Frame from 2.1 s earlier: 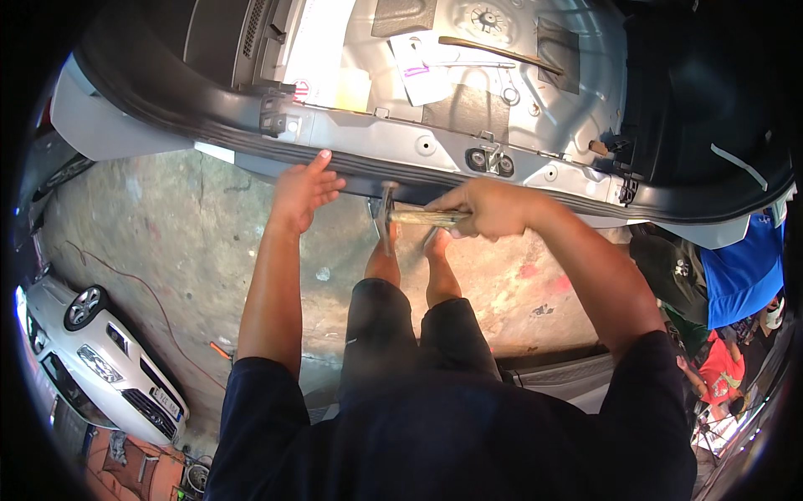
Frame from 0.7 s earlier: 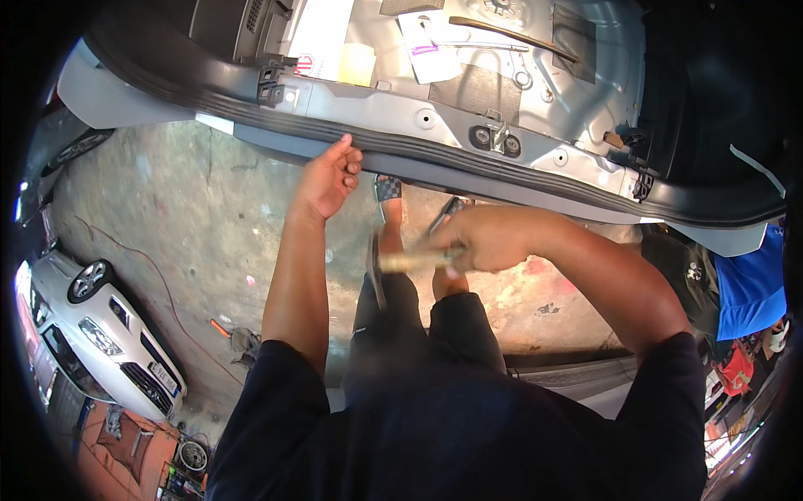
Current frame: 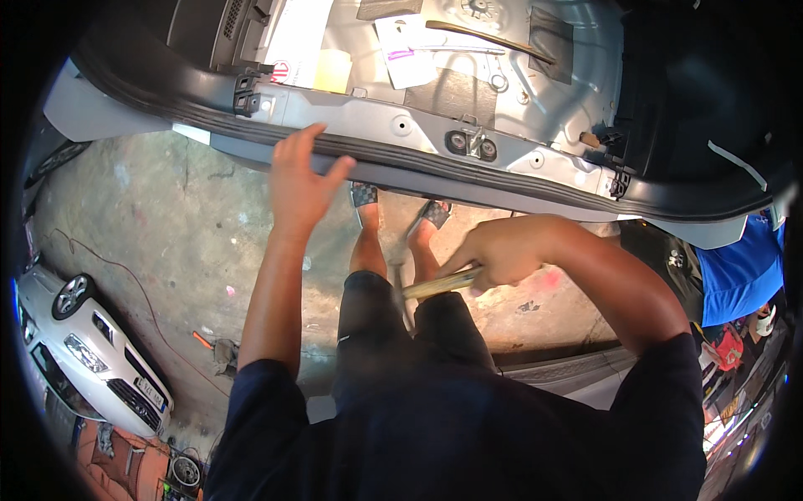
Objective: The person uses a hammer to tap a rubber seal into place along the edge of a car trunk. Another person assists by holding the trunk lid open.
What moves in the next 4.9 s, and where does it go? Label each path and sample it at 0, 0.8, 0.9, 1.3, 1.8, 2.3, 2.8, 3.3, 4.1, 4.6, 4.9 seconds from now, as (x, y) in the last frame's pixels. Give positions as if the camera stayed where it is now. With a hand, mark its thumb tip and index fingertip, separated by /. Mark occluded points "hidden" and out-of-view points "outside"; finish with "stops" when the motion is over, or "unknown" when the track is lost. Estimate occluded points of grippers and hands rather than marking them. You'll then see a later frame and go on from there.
small wooden-handled hammer: (433, 287) (501, 239) (507, 270) (511, 293) (540, 290) (515, 256) (518, 280) (551, 252) (535, 272) (568, 222) (594, 250)
black rubber trunk seal: (508, 180) (508, 180) (508, 180) (508, 180) (508, 180) (508, 180) (508, 180) (508, 180) (539, 186) (523, 193) (516, 192)
left hand: (349, 165)/(319, 125) (423, 181)/(419, 104) (419, 182)/(418, 103) (443, 184)/(472, 112) (471, 167)/(492, 109) (552, 160)/(583, 119) (593, 146)/(578, 116) (559, 124)/(539, 105) (526, 191)/(538, 177) (510, 221)/(541, 203) (509, 215)/(540, 201)
right hand: (478, 287)/(444, 276) (542, 261)/(518, 240) (547, 263)/(522, 243) (526, 331)/(515, 301) (526, 301)/(520, 303) (502, 258)/(492, 256) (507, 283)/(498, 281) (541, 258)/(530, 255) (520, 279)/(515, 278) (562, 249)/(567, 246) (581, 250)/(588, 245)

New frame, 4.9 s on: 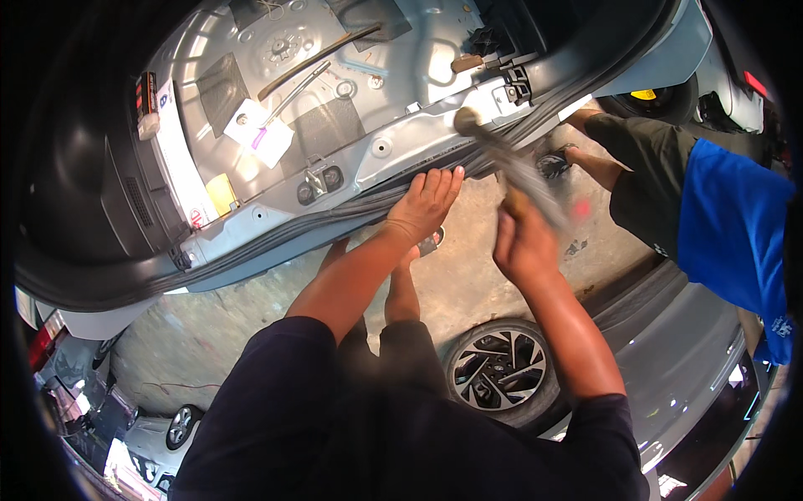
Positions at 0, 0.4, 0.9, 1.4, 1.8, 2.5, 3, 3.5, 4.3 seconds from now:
small wooden-handled hammer: (514, 194) (451, 188) (446, 192) (463, 166) (463, 185) (535, 140) (556, 135) (568, 136) (569, 129)
right hand: (493, 205)/(503, 192) (466, 213)/(477, 207) (437, 232)/(451, 224) (462, 216)/(476, 212) (472, 213)/(487, 211) (515, 187)/(530, 192) (532, 173)/(546, 178) (551, 166)/(562, 170) (551, 162)/(564, 170)

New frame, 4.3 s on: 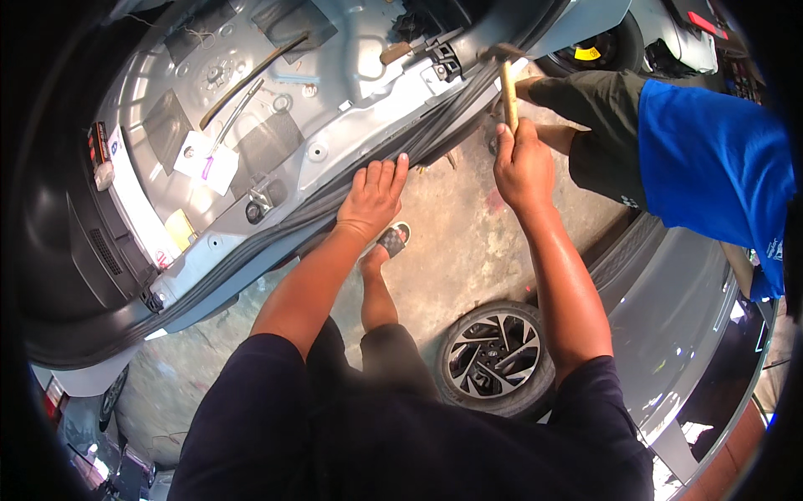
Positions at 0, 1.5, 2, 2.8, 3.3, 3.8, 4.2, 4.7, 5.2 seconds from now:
small wooden-handled hammer: (509, 95) (427, 142) (376, 161) (415, 62) (416, 108) (515, 178) (497, 234) (494, 236) (468, 247)
black rubber trunk seal: (358, 175) (359, 178) (360, 181) (358, 181) (356, 178) (363, 157) stops
left hand: (392, 192)/(402, 152) (393, 191)/(404, 155) (403, 194)/(408, 161) (398, 199)/(408, 161) (397, 190)/(404, 154) (369, 165)/(370, 139) (376, 142)/(360, 84) (417, 111)/(382, 43) (427, 83)/(376, 33)
right hand: (497, 131)/(512, 137) (430, 182)/(446, 178) (394, 196)/(412, 179) (422, 129)/(443, 129) (442, 138)/(463, 140) (503, 214)/(500, 230) (484, 262)/(477, 270) (481, 264)/(475, 268) (456, 271)/(452, 272)

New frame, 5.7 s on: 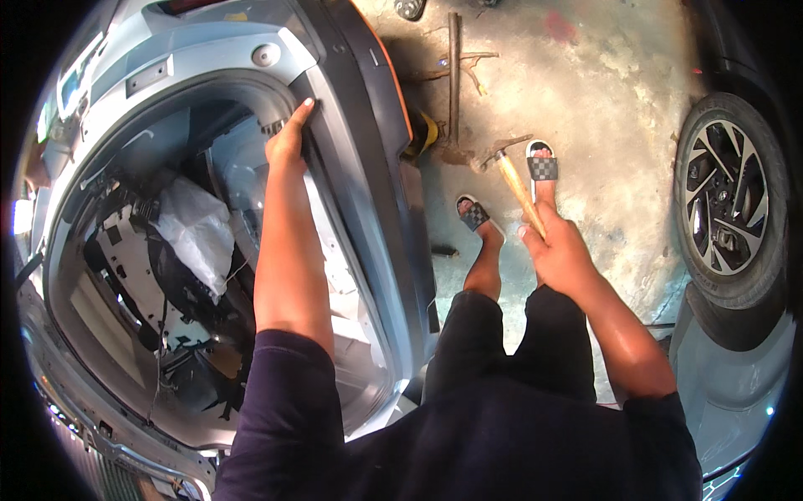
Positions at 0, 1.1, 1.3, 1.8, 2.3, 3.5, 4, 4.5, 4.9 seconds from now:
small wooden-handled hammer: (518, 190) (555, 212) (545, 216) (536, 290) (456, 316) (388, 286) (519, 323) (646, 342) (704, 234)
left hand: (307, 102)/(299, 124) (372, 260)/(309, 231) (382, 290)/(338, 258) (387, 287)/(346, 253) (377, 297)/(355, 272) (393, 311)/(353, 268) (403, 284)/(365, 264) (455, 361)/(438, 349) (549, 366)/(538, 354)
right hand: (526, 226)/(531, 215) (556, 258)/(558, 239) (546, 259)/(550, 241) (529, 326)/(532, 317) (462, 341)/(468, 332) (391, 308)/(401, 302) (497, 334)/(506, 328) (643, 358)/(648, 348) (703, 263)/(704, 239)

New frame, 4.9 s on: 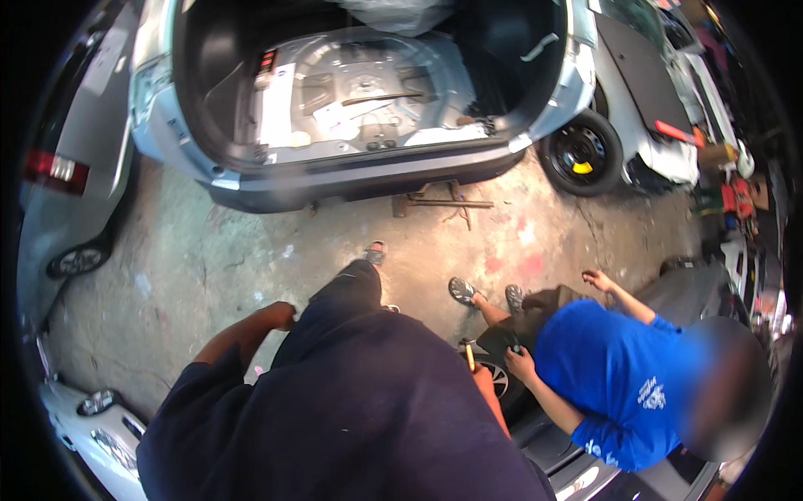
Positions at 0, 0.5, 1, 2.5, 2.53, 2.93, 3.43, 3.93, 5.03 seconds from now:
small wooden-handled hammer: (470, 358) (499, 307) (541, 279) hidden hidden (502, 263) (313, 90) (301, 137) hidden
left hand: (295, 326)/(290, 312) (323, 259)/(308, 243) (377, 335)/(364, 328) (369, 304)/(349, 297) (369, 305)/(349, 297) (381, 287)/(364, 277) (313, 102)/(307, 101) (291, 140)/(288, 135) (455, 191)/(450, 179)
right hand: (458, 369)/(464, 363) (497, 323)/(500, 320) (533, 293)/(532, 289) (601, 325)/(605, 327) (601, 325)/(605, 327) (514, 277)/(511, 272) (472, 243)/(476, 231) (443, 297)/(447, 301) (433, 222)/(432, 216)

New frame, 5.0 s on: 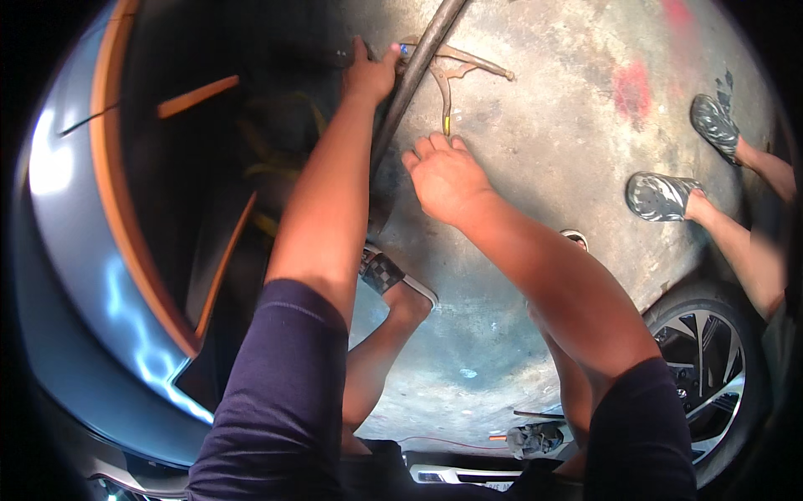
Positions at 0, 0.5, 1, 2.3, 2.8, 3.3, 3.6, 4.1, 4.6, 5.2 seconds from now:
sledgehammer with dark handle: (408, 88) (438, 117) (556, 272) hidden hidden hidden hidden hidden hidden hidden
wooden plank: (339, 55) (368, 212) outside (107, 344) (159, 352) (166, 357) (157, 356) (154, 345) (158, 354) (143, 337)
left hand: (392, 51)/(360, 46) (395, 288)/(382, 258) outside (131, 390)/(111, 333) (158, 384)/(158, 327) (160, 386)/(147, 316) (150, 392)/(146, 325) (153, 390)/(153, 318) (157, 393)/(157, 337) (159, 375)/(152, 326)
right hand: (429, 178)/(416, 161) (392, 162)/(395, 150) (551, 320)/(562, 299) unknown

